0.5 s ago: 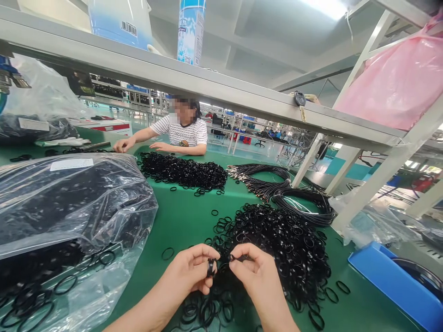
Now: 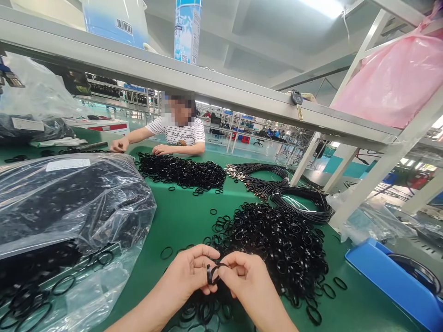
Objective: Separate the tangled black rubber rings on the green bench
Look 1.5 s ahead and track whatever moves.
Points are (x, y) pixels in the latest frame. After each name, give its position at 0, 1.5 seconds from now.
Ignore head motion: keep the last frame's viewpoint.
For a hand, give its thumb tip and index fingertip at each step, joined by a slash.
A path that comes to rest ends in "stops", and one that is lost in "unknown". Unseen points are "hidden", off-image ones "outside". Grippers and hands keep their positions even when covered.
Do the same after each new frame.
left hand: (224, 270)/(221, 260) (211, 280)/(220, 284)

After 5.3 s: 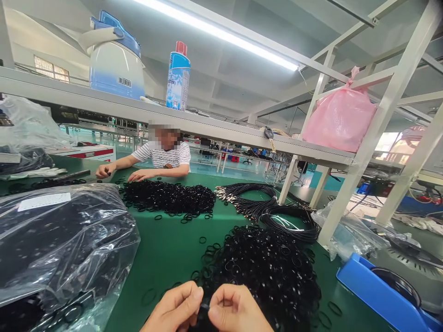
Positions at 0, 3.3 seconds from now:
left hand: (206, 285)/(196, 312) (204, 290)/(200, 304)
right hand: (210, 306)/(214, 309) (236, 276)/(228, 273)

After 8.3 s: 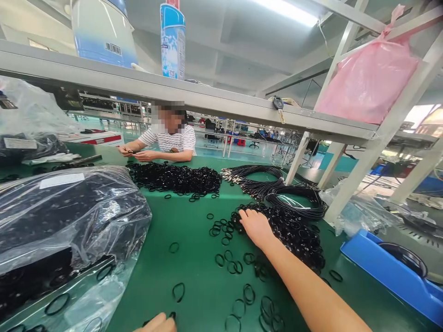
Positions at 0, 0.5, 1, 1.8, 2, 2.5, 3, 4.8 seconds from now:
black rubber ring: hidden hidden (206, 284) (208, 296) (209, 294) (209, 281) (172, 247) hidden
right hand: (241, 222)/(241, 216) (220, 260)/(222, 264) (210, 279)/(211, 284) (209, 300)/(211, 306) (214, 298)/(213, 303) (222, 286)/(220, 292) (227, 274)/(223, 280) (196, 280)/(199, 274)

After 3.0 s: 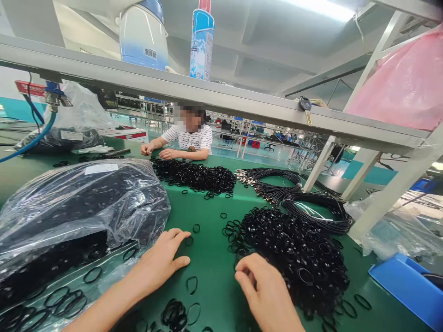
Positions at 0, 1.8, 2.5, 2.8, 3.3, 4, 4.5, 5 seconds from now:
black rubber ring: hidden (206, 267) (207, 265) (203, 256) (206, 260) (188, 237) hidden hidden
right hand: (239, 275)/(236, 281) (209, 275)/(212, 270) (226, 270)/(221, 272) (226, 262)/(219, 261) (220, 277)/(212, 271) (248, 256)/(238, 253) unknown

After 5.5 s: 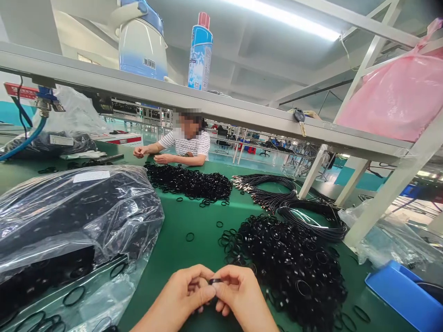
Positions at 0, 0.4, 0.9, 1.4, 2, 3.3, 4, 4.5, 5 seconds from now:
black rubber ring: (215, 281) (218, 270) hidden hidden hidden hidden hidden hidden hidden
black rubber ring: hidden hidden hidden hidden (215, 282) (200, 284) (193, 274) (204, 285) (211, 279)
left hand: (218, 283)/(218, 286) (215, 280)/(217, 276) (192, 261)/(197, 260) (192, 259)/(195, 261) (209, 277)/(209, 286) (203, 283)/(199, 286) (195, 272)/(196, 268) (203, 287)/(205, 279) (209, 280)/(211, 289)
right hand: (211, 283)/(212, 284) (217, 272)/(215, 282) (226, 274)/(225, 258) (180, 322)/(168, 325) (219, 279)/(215, 274) (206, 293)/(201, 287) (227, 277)/(217, 276) (208, 285)/(203, 292) (214, 278)/(212, 287)

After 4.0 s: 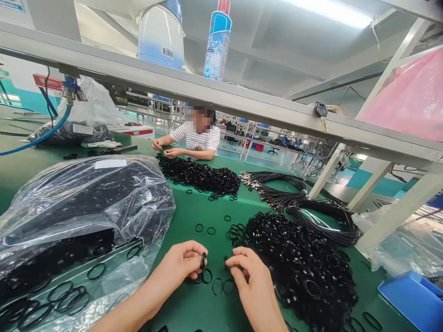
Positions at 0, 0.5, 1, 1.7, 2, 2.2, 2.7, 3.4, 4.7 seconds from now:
black rubber ring: (203, 262) (213, 273) (220, 268) hidden hidden hidden hidden hidden hidden
left hand: (205, 260)/(206, 256) (213, 275)/(215, 267) (219, 269)/(220, 278) (204, 249)/(202, 260) (200, 263)/(204, 252) (207, 258)/(214, 252) (225, 278)/(227, 279) (224, 268)/(222, 271) (217, 272)/(224, 264)
right hand: (236, 268)/(226, 266) (217, 274)/(212, 280) (223, 268)/(221, 276) (228, 270)/(225, 275) (246, 266)/(231, 259) outside (218, 282)/(220, 275) (221, 277)/(223, 269) (242, 283)/(223, 291)

